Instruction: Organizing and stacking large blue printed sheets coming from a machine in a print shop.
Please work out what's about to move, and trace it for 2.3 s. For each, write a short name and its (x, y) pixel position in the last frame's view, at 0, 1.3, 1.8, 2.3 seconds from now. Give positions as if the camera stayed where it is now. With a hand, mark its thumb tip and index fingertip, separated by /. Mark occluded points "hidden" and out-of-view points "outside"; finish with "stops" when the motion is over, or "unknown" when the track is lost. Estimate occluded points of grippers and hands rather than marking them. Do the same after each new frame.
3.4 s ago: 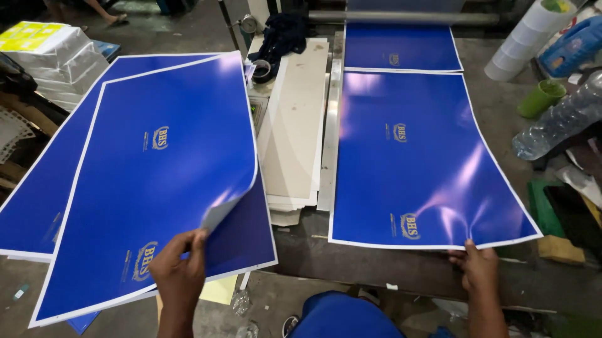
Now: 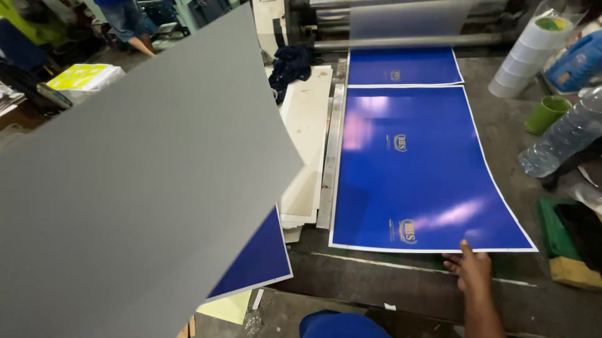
blue BHS printed sheet: (417, 167) (364, 87) stops
blue BHS printed sheet: (141, 188) (341, 191) (368, 213) (398, 239)
blue BHS printed sheet: hidden (180, 196) (180, 195) (163, 196)
left hand: (99, 299)/(90, 301) (293, 268)/(291, 255) (245, 271)/(245, 255) (222, 261)/(223, 253)

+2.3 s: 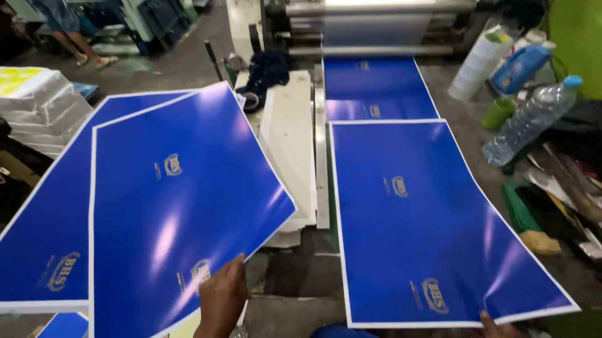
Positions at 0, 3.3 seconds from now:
blue BHS printed sheet: (423, 221) (378, 86)
blue BHS printed sheet: (179, 202) (424, 219)
left hand: (243, 266)/(243, 257) (236, 259)/(232, 266)
right hand: (479, 316)/(483, 298) (503, 312)/(502, 305)

